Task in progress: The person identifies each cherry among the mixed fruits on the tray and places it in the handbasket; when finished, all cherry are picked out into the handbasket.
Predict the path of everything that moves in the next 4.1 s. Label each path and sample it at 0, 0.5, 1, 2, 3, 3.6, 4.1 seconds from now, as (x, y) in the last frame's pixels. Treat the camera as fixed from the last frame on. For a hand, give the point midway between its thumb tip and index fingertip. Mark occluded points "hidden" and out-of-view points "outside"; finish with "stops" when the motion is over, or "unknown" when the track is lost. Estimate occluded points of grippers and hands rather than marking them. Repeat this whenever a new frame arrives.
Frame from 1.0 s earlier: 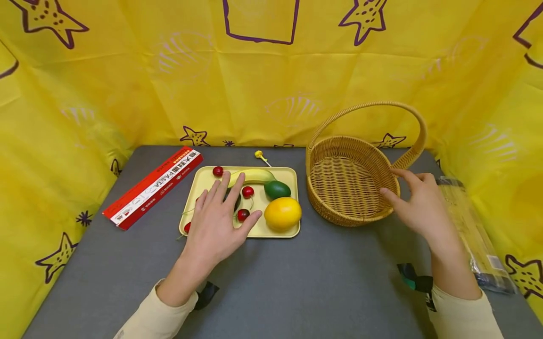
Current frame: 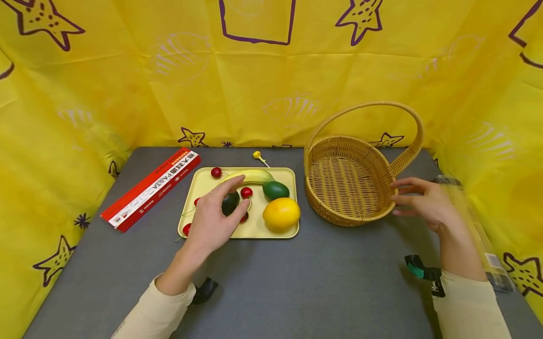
red cherry: (246, 193) (246, 193) (246, 193) (246, 193) (250, 191) (251, 184) (257, 182)
left hand: (244, 189) (239, 186) (241, 181) (246, 188) (248, 193) (249, 185) (254, 184)

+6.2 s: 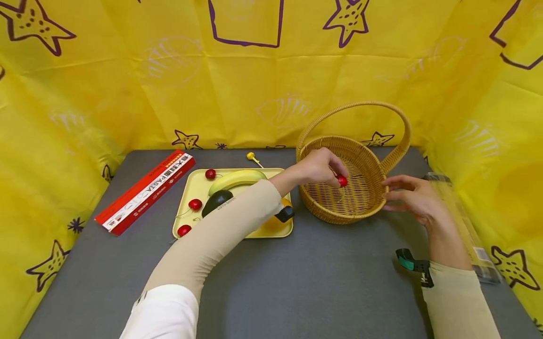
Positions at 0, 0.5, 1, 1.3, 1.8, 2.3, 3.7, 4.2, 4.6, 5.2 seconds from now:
red cherry: (342, 181) (341, 192) (336, 198) (336, 202) stops
left hand: (341, 183) (339, 194) (334, 199) (335, 200) (334, 195) (336, 189) (308, 177) (282, 184) (265, 192) (251, 202)

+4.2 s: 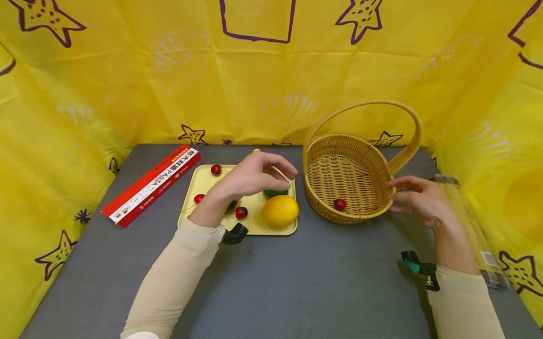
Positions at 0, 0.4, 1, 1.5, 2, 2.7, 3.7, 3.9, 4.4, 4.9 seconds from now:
red cherry: (241, 213) (241, 213) (241, 213) (241, 213) (241, 213) (243, 221) (246, 219) (247, 219) (251, 220) (254, 214)
left hand: (290, 182) (271, 189) (257, 199) (251, 205) (249, 212) (248, 219) (245, 223) (246, 223) (250, 224) (253, 218)

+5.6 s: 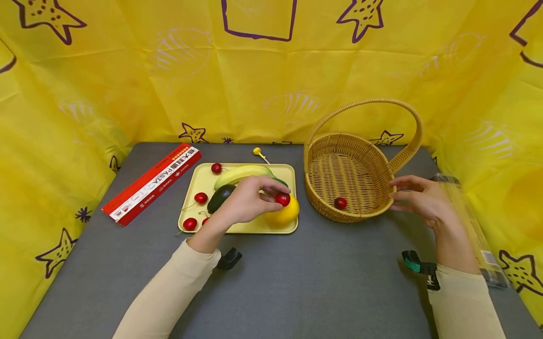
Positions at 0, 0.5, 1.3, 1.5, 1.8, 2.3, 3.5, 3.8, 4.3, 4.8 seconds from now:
red cherry: (283, 199) (308, 189) (334, 177) (341, 176) (352, 174) (360, 174) (356, 187) (354, 189) (352, 195) (353, 199)
left hand: (282, 202) (309, 191) (335, 180) (342, 178) (352, 176) (360, 176) (354, 186) (353, 189) (350, 195) (350, 195)

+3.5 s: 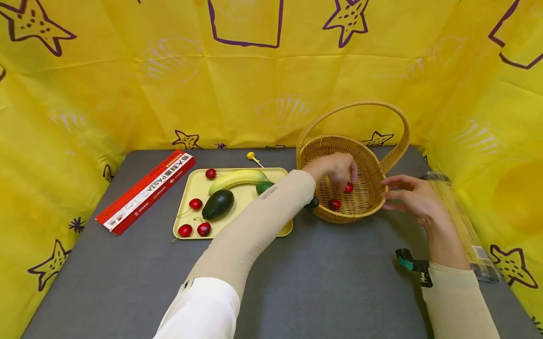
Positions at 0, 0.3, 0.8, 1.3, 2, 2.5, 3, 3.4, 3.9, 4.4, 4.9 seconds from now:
red cherry: (348, 187) (346, 190) (345, 196) (346, 199) stops
left hand: (346, 187) (345, 189) (343, 196) (342, 195) (347, 193) (336, 200) (318, 204) (297, 207) (261, 207) (224, 217) (203, 218)

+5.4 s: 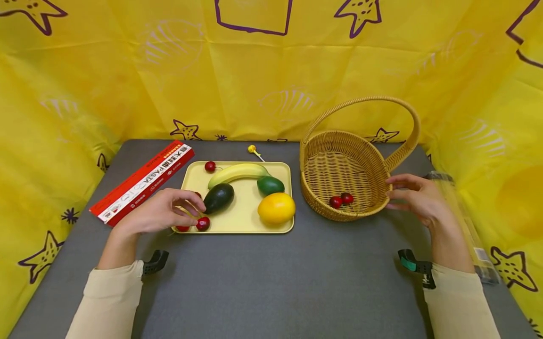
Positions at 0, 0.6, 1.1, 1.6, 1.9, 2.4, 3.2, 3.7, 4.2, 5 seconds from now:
red cherry: (203, 223) (203, 223) (204, 224) (203, 223) (203, 223) (205, 220) (218, 214) (242, 203) (277, 190) (324, 177)
left hand: (196, 219) (198, 224) (199, 226) (200, 227) (200, 227) (201, 224) (215, 217) (240, 206) (274, 192) (324, 180)

